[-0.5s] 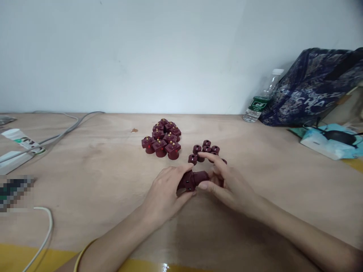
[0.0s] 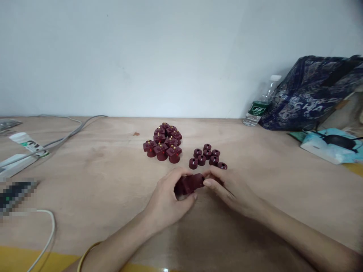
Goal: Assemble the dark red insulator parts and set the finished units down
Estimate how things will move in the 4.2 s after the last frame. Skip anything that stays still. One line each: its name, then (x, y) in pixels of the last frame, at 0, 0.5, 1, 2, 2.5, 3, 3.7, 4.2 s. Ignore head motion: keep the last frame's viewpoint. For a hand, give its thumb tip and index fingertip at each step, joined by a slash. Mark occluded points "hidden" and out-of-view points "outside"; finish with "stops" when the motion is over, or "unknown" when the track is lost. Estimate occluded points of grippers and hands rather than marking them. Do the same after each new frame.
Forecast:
dark red insulator base: (183, 188) (226, 249) stops
dark red insulator cap: (196, 181) (239, 249) stops
dark red insulator base: (174, 154) (174, 152) (178, 170) (180, 177) (176, 179) (216, 238) (196, 228) (188, 243)
dark red insulator cap: (193, 163) (192, 164) (194, 162) (192, 171) (187, 176) (192, 191) (201, 223) (193, 241)
left hand: (193, 194)/(195, 178) (177, 156)/(171, 147) (186, 177)/(183, 165) (185, 180)/(190, 165) (184, 187)/(187, 175) (177, 195)/(181, 189) (199, 263)/(205, 224) (172, 168)/(169, 154)
right hand: (204, 179)/(205, 183) (196, 165)/(188, 164) (203, 165)/(191, 158) (195, 169)/(192, 154) (197, 171)/(193, 157) (206, 155)/(202, 153) (224, 181)/(212, 170) unknown

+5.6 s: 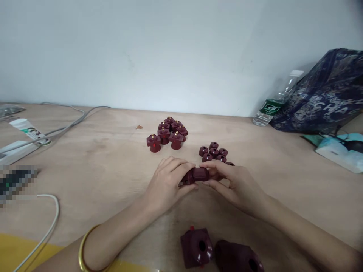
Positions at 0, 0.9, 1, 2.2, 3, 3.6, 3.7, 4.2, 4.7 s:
dark red insulator base: (187, 178) (216, 230) stops
dark red insulator cap: (200, 174) (223, 224) stops
dark red insulator base: (154, 143) (154, 143) (154, 143) (189, 176) (187, 177) (186, 173) (189, 177) (168, 234) (168, 234)
dark red insulator cap: (206, 158) (207, 158) (206, 159) (202, 174) (202, 173) (201, 170) (204, 175) (168, 229) (168, 229)
dark red insulator base: (176, 141) (176, 141) (176, 141) (176, 141) (176, 141) (176, 141) (176, 141) (176, 141) (181, 160)
left hand: (197, 185)/(196, 168) (193, 172)/(193, 171) (178, 156)/(172, 149) (200, 184)/(196, 169) (199, 184)/(194, 170) (198, 182)/(193, 168) (200, 187)/(195, 172) (170, 198)/(176, 180) (188, 161)/(181, 152)
right hand: (206, 180)/(198, 170) (214, 159)/(205, 152) (214, 161)/(203, 153) (200, 174)/(206, 176) (199, 175)/(202, 173) (200, 177)/(196, 160) (204, 172)/(197, 153) (209, 150)/(199, 144) (211, 156)/(202, 148)

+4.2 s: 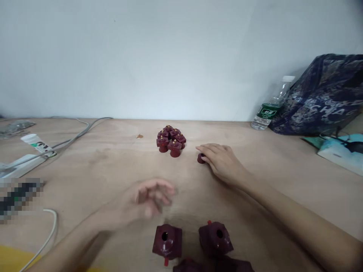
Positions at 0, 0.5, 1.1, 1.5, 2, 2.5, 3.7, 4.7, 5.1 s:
dark red insulator base: (175, 149) (180, 168) (182, 177) (185, 180) (189, 188) (185, 226) stops
dark red insulator cap: (201, 158) (202, 159) (194, 175) (197, 177) (197, 184) (187, 218) stops
dark red insulator base: (180, 140) (180, 140) (180, 140) (180, 140) (180, 140) (180, 140) (184, 172) (203, 190) (210, 210)
dark red insulator cap: hidden hidden hidden hidden hidden (226, 174) (198, 169) (206, 181) (214, 201)
left hand: (168, 207)/(175, 189) (187, 169)/(180, 160) (193, 183)/(189, 170) (195, 185)/(192, 172) (198, 201)/(200, 184) (177, 156)/(181, 147) (190, 182)/(191, 161) (206, 205)/(209, 182) (175, 153)/(170, 148)
right hand: (208, 157)/(199, 151) (209, 163)/(200, 156) (197, 178)/(194, 167) (198, 180)/(192, 170) (215, 173)/(207, 159) (227, 180)/(225, 174) (203, 175)/(196, 165) (227, 148)/(225, 143) (220, 170)/(213, 164)

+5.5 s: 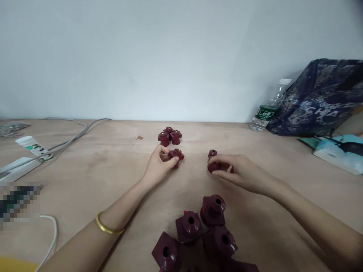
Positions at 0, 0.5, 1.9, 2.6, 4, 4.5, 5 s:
dark red insulator base: (175, 156) (191, 168) (163, 213) stops
dark red insulator cap: (214, 167) (205, 166) (161, 205) stops
dark red insulator base: (163, 139) (163, 139) (163, 139) (190, 160) (184, 201) stops
dark red insulator cap: hidden hidden (221, 159) (205, 157) (185, 192) stops
dark red insulator base: (176, 137) (176, 137) (176, 137) (176, 137) (176, 137) (185, 159) (190, 164)
left hand: (179, 157)/(172, 154) (195, 174)/(200, 161) (146, 204)/(152, 178) (199, 169)/(198, 156) (182, 147)/(181, 145) (190, 163)/(186, 153) (200, 171)/(199, 157)
right hand: (217, 173)/(212, 170) (209, 171)/(201, 162) (220, 162)/(218, 155) (210, 163)/(204, 153) (211, 164)/(207, 156) (211, 161)/(209, 153) (207, 167)/(202, 156)

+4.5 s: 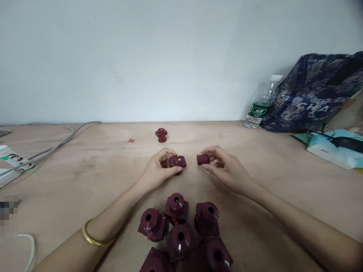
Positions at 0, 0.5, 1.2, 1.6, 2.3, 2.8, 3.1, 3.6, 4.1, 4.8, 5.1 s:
dark red insulator base: (177, 163) (181, 169) (189, 176) (196, 197) stops
dark red insulator cap: (202, 159) (198, 166) (193, 169) (198, 189) stops
dark red insulator base: (162, 134) (162, 134) (162, 134) (159, 134) (179, 167) (181, 166) (182, 165) (175, 171) (178, 168) (182, 164) (180, 171)
dark red insulator cap: (206, 155) (206, 155) (206, 155) (206, 155) (196, 164) (196, 164) (197, 162) (177, 163) (184, 162) (194, 162) (195, 159)
left hand: (183, 168)/(179, 157) (193, 176)/(192, 161) (195, 183)/(193, 168) (170, 141)/(165, 137) (189, 174)/(193, 159) (191, 171)/(193, 158) (194, 171)/(195, 158) (184, 175)/(187, 165) unknown
right hand: (205, 165)/(202, 156) (200, 171)/(195, 160) (207, 159)/(206, 148) (208, 160)/(202, 148) (203, 166)/(191, 158) (193, 170)/(195, 163) (197, 167)/(197, 160) (213, 151)/(219, 165) (206, 149)/(204, 164) (194, 160)/(191, 157) (201, 160)/(187, 160)

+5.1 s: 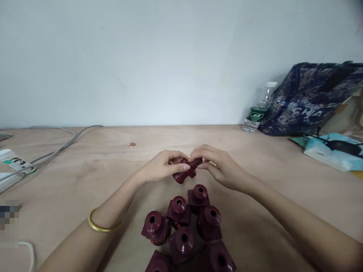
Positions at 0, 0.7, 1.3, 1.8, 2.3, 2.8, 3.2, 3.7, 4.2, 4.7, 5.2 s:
dark red insulator base: (183, 245) (183, 245) (183, 245) (183, 245) (183, 245) (183, 245) (183, 245) (183, 245) (183, 245) (183, 245) (183, 237)
dark red insulator cap: (184, 238) (184, 238) (184, 238) (184, 238) (184, 238) (184, 238) (184, 238) (184, 238) (184, 238) (184, 238) (185, 219)
dark red insulator base: (209, 224) (209, 224) (209, 224) (209, 224) (205, 218) (190, 176) (177, 159) (173, 154) stops
dark red insulator cap: (213, 215) (213, 215) (213, 215) (213, 215) (207, 200) (200, 168) (206, 176) hidden hidden hidden (207, 170)
dark red insulator base: (178, 212) (178, 212) (178, 212) (178, 212) (178, 212) (178, 212) (178, 212) (180, 179) (175, 190) (160, 169) hidden
dark red insulator cap: (179, 203) (179, 203) (179, 203) (179, 203) (179, 203) (179, 203) (179, 203) (191, 171) (190, 181) (199, 170) (201, 179)
dark red insulator base: (198, 199) (198, 199) (192, 176) (176, 160) (166, 151) stops
dark red insulator cap: (201, 191) (201, 191) (202, 167) (210, 164) (210, 170) stops
dark red insulator base: (184, 173) (171, 157) (157, 149) stops
dark red insulator cap: (196, 162) (215, 150) hidden hidden (216, 163) stops
left hand: (191, 166)/(193, 164) (175, 155)/(175, 153) (197, 176)/(197, 171) (178, 163)/(174, 159) (186, 161)/(186, 162) (196, 179)/(194, 167) (180, 162)/(174, 155) (189, 178)/(191, 168) (186, 190)/(183, 171) (168, 171)/(161, 157) (165, 154)/(162, 152)
right hand: (202, 163)/(189, 163) (214, 158)/(207, 155) (200, 162)/(199, 169) (209, 169)/(204, 165) (206, 206)/(204, 203) (200, 169)/(195, 169) (209, 179)/(204, 175) (190, 172)/(185, 173) (194, 182)/(184, 182) (204, 174)/(196, 169) (191, 237)/(184, 221)

